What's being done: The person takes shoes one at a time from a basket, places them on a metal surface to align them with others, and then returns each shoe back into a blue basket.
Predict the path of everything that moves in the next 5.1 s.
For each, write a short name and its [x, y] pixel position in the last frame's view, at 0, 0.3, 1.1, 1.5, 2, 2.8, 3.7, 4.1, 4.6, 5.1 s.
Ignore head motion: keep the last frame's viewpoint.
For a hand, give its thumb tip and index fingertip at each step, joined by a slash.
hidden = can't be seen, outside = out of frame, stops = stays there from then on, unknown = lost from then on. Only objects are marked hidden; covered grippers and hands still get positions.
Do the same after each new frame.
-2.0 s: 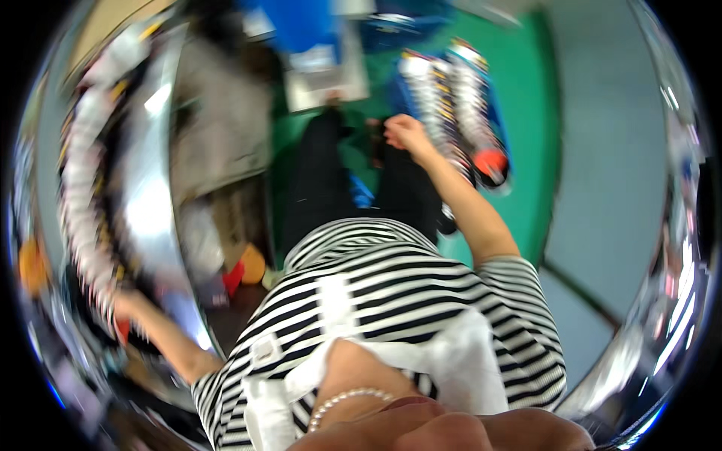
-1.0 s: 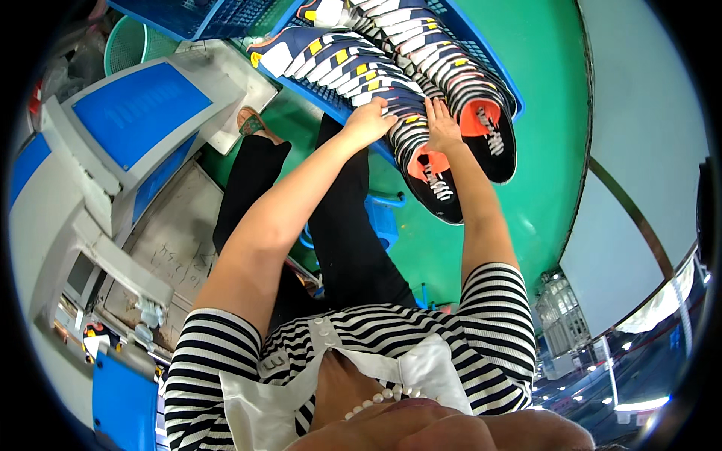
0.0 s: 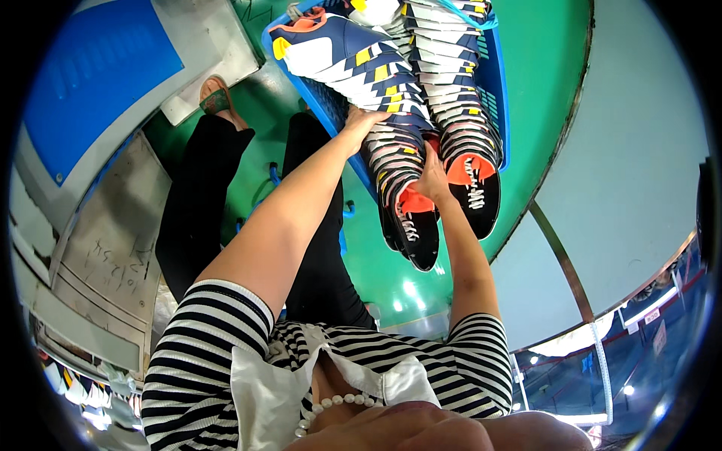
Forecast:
nested stack of navy and white shoe uppers: [402, 180] [404, 180] [431, 271] [375, 334] [279, 362] [256, 349] [248, 366] stops
navy and white shoe upper with yellow tab: hidden hidden hidden hidden hidden [229, 384] [135, 388] [102, 357] [134, 384] [118, 384]
navy and white shoe upper with yellow tab: hidden hidden hidden hidden hidden [258, 383] [184, 384] [169, 356] [164, 360] [121, 370]
left hand: [392, 113]/[365, 98] [397, 116]/[372, 96] [417, 173]/[402, 169] [251, 281]/[203, 205] outside [264, 396]/[262, 373] [156, 411]/[135, 384] [115, 372]/[104, 349] [115, 388]/[111, 371] [136, 391]/[121, 375]
right hand: [407, 181]/[428, 141] [409, 180]/[430, 137] [449, 278]/[441, 237] [396, 367]/[388, 310] [269, 375]/[250, 367] [279, 369]/[266, 370] [154, 390]/[149, 378] [123, 354]/[129, 351] [134, 379]/[130, 359] [128, 366]/[127, 357]

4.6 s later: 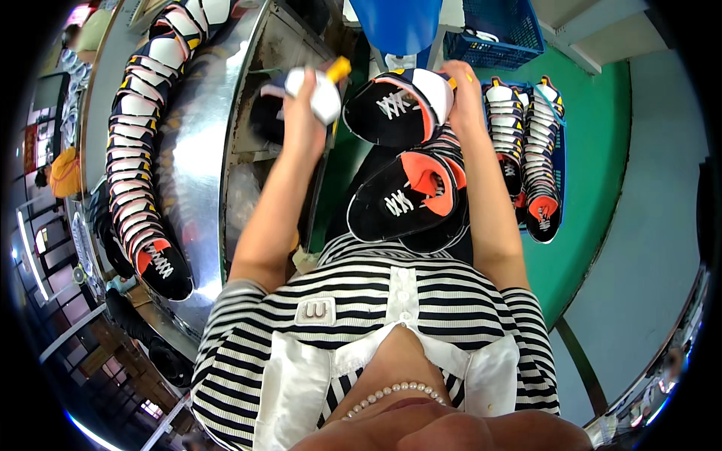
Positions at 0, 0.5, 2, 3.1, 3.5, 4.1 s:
nested stack of navy and white shoe uppers: [415, 189] [415, 189] [430, 171] [434, 178] stops
navy and white shoe upper with yellow tab: [296, 104] [308, 76] [171, 276] [306, 137] [296, 89] [360, 63]
navy and white shoe upper with yellow tab: [400, 105] [359, 71] [151, 247] [375, 128] [362, 138] [398, 113]
left hand: [307, 70]/[318, 69] [381, 74]/[377, 65] [147, 235]/[145, 243] [378, 135]/[379, 114] [343, 83]/[343, 81] [378, 55]/[385, 52]
right hand: [443, 64]/[442, 64] [409, 68]/[408, 69] [456, 173]/[447, 142] [408, 98]/[419, 86] [356, 93]/[369, 82] [411, 63]/[411, 67]

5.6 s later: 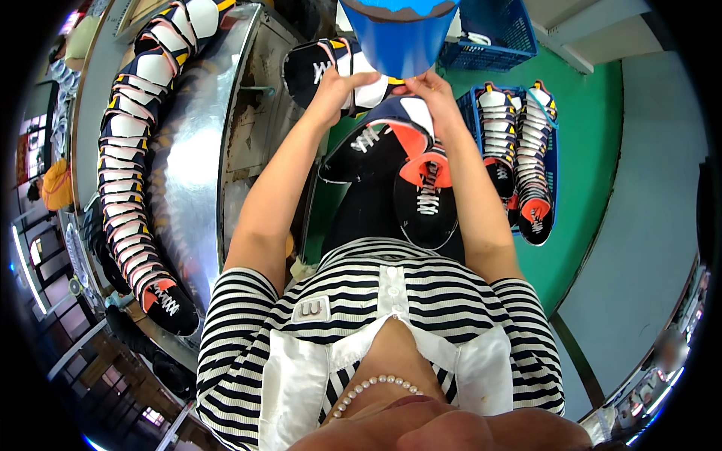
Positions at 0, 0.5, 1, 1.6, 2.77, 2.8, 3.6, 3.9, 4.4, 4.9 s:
navy and white shoe upper with yellow tab: [322, 70] [328, 93] [304, 217] [290, 113] [321, 92] [322, 95] [308, 157] [197, 219] [151, 104] [162, 108]
navy and white shoe upper with yellow tab: [378, 138] [395, 123] [365, 149] [367, 88] [363, 95] [364, 97] [360, 133] [343, 133] [362, 143] [336, 126]
left hand: [375, 76]/[375, 66] [359, 54]/[367, 52] [374, 154]/[369, 136] [365, 92]/[358, 70] [364, 80]/[362, 74] [363, 80]/[362, 77] [360, 150]/[358, 135] [236, 187]/[237, 140] [199, 44]/[203, 64] [357, 127]/[361, 121]
right hand: [406, 78]/[408, 84] [409, 51]/[404, 57] [396, 99]/[393, 118] [404, 74]/[407, 76] [404, 66]/[403, 73] [404, 66]/[403, 72] [384, 112]/[381, 110] [403, 110]/[397, 107] [413, 117]/[410, 119] [387, 109]/[383, 109]

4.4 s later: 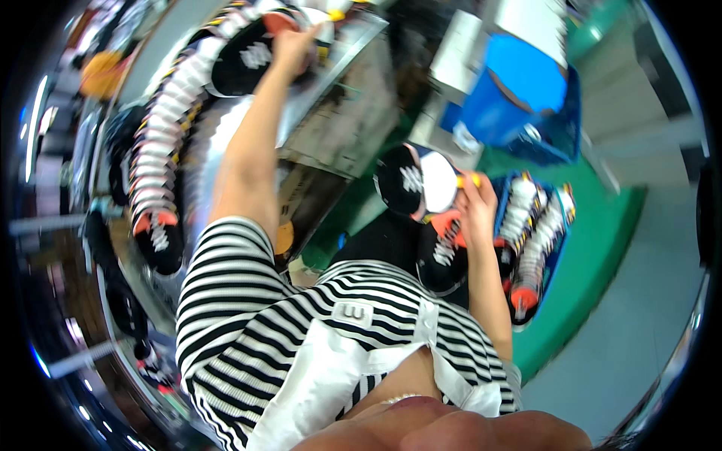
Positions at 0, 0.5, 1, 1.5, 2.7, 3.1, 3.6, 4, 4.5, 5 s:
nested stack of navy and white shoe uppers: [446, 248] [446, 248] [446, 248] [446, 248] [454, 234] [454, 222] [463, 222] [464, 225] [450, 230] [450, 230]
navy and white shoe upper with yellow tab: [259, 54] [273, 63] [273, 63] [273, 63] [277, 50] [256, 75] [166, 228] hidden hidden hidden
navy and white shoe upper with yellow tab: [417, 180] [406, 157] [428, 125] [421, 130] [246, 80] [228, 112] [177, 261] [155, 256] stops
small bunch of navy and white shoe uppers: hidden hidden hidden hidden hidden hidden hidden hidden [392, 187] [414, 156]
left hand: [319, 30]/[312, 48] [422, 165]/[425, 163] [453, 126]/[457, 127] [453, 139]/[455, 136] [299, 36]/[296, 50] [296, 62]/[288, 74] [165, 210]/[164, 229] [160, 225]/[150, 232] [434, 163]/[448, 169] [427, 146]/[427, 147]
right hand: [467, 176]/[463, 178] [450, 162]/[445, 160] [474, 138]/[474, 142] [470, 140]/[470, 140] [467, 213]/[480, 201] [460, 216]/[476, 195] [473, 216]/[480, 199] [485, 214]/[494, 208] [430, 197]/[479, 166] [429, 160]/[443, 149]

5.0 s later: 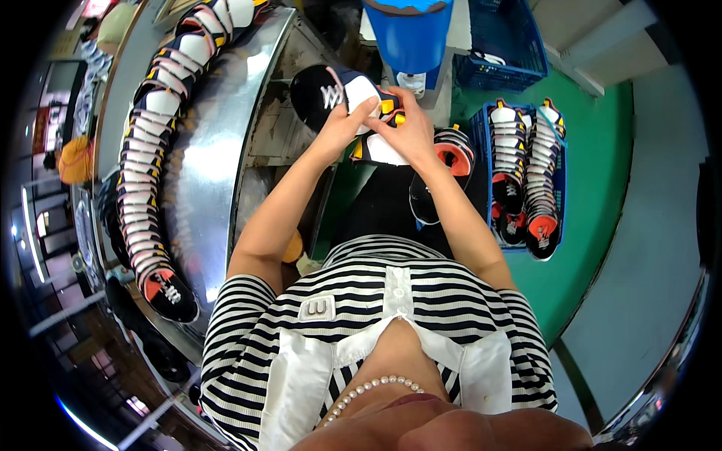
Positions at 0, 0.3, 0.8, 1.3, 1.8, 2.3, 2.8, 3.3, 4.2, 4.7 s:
nested stack of navy and white shoe uppers: [443, 169] [443, 169] [443, 169] [443, 169] [443, 169] [441, 171] [473, 156] [418, 154] [444, 177] [421, 129]
small bunch of navy and white shoe uppers: [352, 110] [387, 101] [405, 115] [360, 109] [367, 81] [252, 158] [185, 326] [176, 305] stops
left hand: [372, 99]/[376, 102] [400, 91]/[399, 89] [379, 63]/[391, 66] [392, 110]/[386, 101] [382, 63]/[386, 64] [245, 170]/[249, 154] [168, 292]/[177, 309] [201, 244]/[193, 238] [394, 105]/[399, 107] [398, 81]/[401, 77]
right hand: [381, 112]/[393, 97] [416, 92]/[417, 91] [429, 71]/[429, 82] [406, 100]/[407, 100] [424, 73]/[420, 81] [445, 154]/[443, 122] [494, 133]/[502, 110] [457, 125]/[481, 101] [430, 133]/[442, 108] [421, 86]/[422, 88]

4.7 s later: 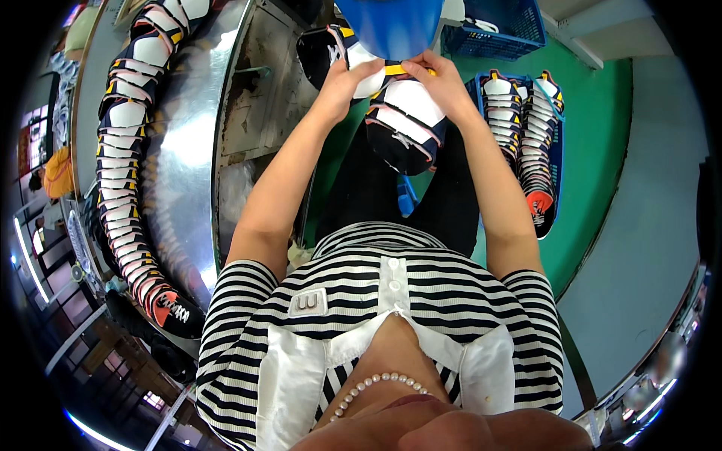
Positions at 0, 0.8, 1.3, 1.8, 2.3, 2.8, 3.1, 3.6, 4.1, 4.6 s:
nested stack of navy and white shoe uppers: [406, 122] [389, 135] [330, 86] [357, 84] [342, 136] [311, 80] [335, 78] [225, 153] [186, 302] [157, 308]
left hand: [378, 64]/[381, 56] [410, 133]/[410, 119] [377, 86]/[368, 66] [362, 55]/[370, 53] [367, 133]/[353, 116] [363, 79]/[350, 55] [367, 66]/[364, 55] [221, 135]/[220, 114] [170, 291]/[171, 296] [167, 288]/[167, 293]
right hand: [405, 66]/[406, 68] [446, 87]/[434, 88] [402, 78]/[409, 73] [409, 54]/[408, 60] [428, 63]/[420, 77] [402, 62]/[402, 64] [412, 53]/[414, 59] [427, 78]/[423, 79] [451, 132]/[451, 132] [498, 204]/[498, 204]

